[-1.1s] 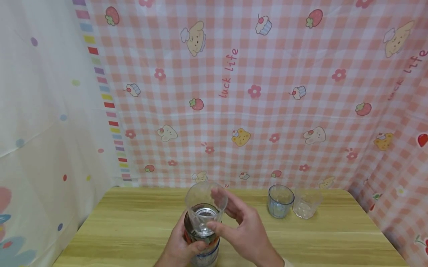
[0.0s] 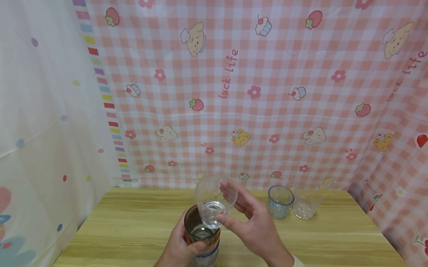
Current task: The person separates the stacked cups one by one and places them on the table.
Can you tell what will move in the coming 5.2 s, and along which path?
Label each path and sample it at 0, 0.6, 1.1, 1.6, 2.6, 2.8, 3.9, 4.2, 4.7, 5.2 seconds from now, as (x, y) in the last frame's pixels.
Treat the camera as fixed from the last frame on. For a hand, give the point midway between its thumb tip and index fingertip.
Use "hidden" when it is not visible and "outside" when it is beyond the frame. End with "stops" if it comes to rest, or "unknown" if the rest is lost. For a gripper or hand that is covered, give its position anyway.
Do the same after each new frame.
clear plastic cup: (215, 201) (226, 198) (234, 196) (238, 197) (239, 205) (239, 207) (242, 217) (242, 216) (246, 212) (249, 206)
right hand: (220, 194) (230, 191) (238, 189) (241, 190) (241, 197) (242, 197) (243, 205) (244, 206) (248, 206) (252, 202)

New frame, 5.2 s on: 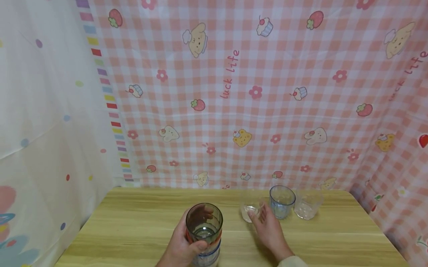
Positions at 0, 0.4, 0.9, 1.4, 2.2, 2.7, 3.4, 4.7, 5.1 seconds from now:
left hand: (207, 215) (207, 216) (207, 215) (207, 215) (207, 219) (207, 221) (208, 224) stops
right hand: (254, 202) (255, 201) (257, 201) (259, 202) (264, 204) (261, 206) (246, 206) (214, 214) (209, 216)

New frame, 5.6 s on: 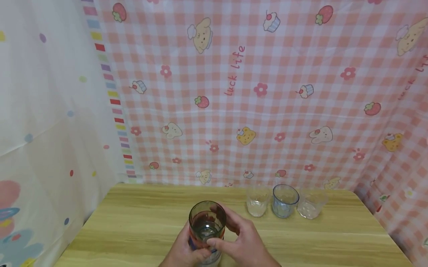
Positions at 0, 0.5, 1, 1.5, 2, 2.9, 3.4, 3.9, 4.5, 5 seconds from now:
dark green translucent cup: (207, 222) (208, 219) (209, 212) (212, 203) (215, 198) (221, 189) (221, 192) (221, 198) (224, 204) (228, 203)
right hand: (210, 214) (211, 211) (212, 205) (216, 194) (217, 189) (226, 181) (225, 183) (223, 190) (226, 196) (229, 198)

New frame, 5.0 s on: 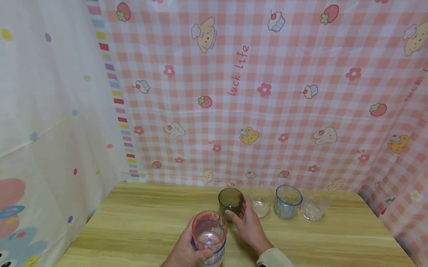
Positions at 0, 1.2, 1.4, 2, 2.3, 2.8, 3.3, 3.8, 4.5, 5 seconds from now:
left hand: (213, 225) (212, 225) (212, 226) (212, 228) (212, 229) (213, 230) (212, 232) stops
right hand: (232, 198) (236, 202) (239, 207) (237, 210) (232, 214) (225, 222) (216, 224) (213, 223) stops

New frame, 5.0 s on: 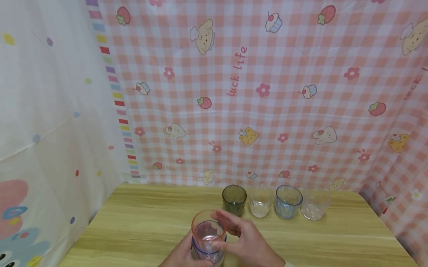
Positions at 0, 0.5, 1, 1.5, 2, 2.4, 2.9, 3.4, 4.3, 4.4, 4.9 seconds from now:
pink translucent cup: (209, 231) (209, 228) (212, 224) (220, 219) (235, 216) (249, 217) (272, 217) (292, 220) (311, 225) (313, 226) (320, 228)
right hand: (213, 220) (213, 219) (216, 214) (224, 209) (239, 207) (251, 207) (273, 208) (292, 209) (312, 216) (314, 217) (321, 219)

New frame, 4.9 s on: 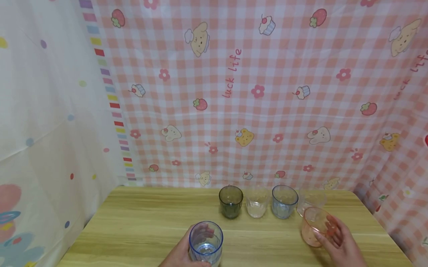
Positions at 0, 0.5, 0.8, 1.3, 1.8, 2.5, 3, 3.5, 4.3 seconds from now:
right hand: (317, 218) (322, 218) (326, 219) (330, 215) (315, 210) (282, 210) (260, 213) (238, 220) (215, 230)

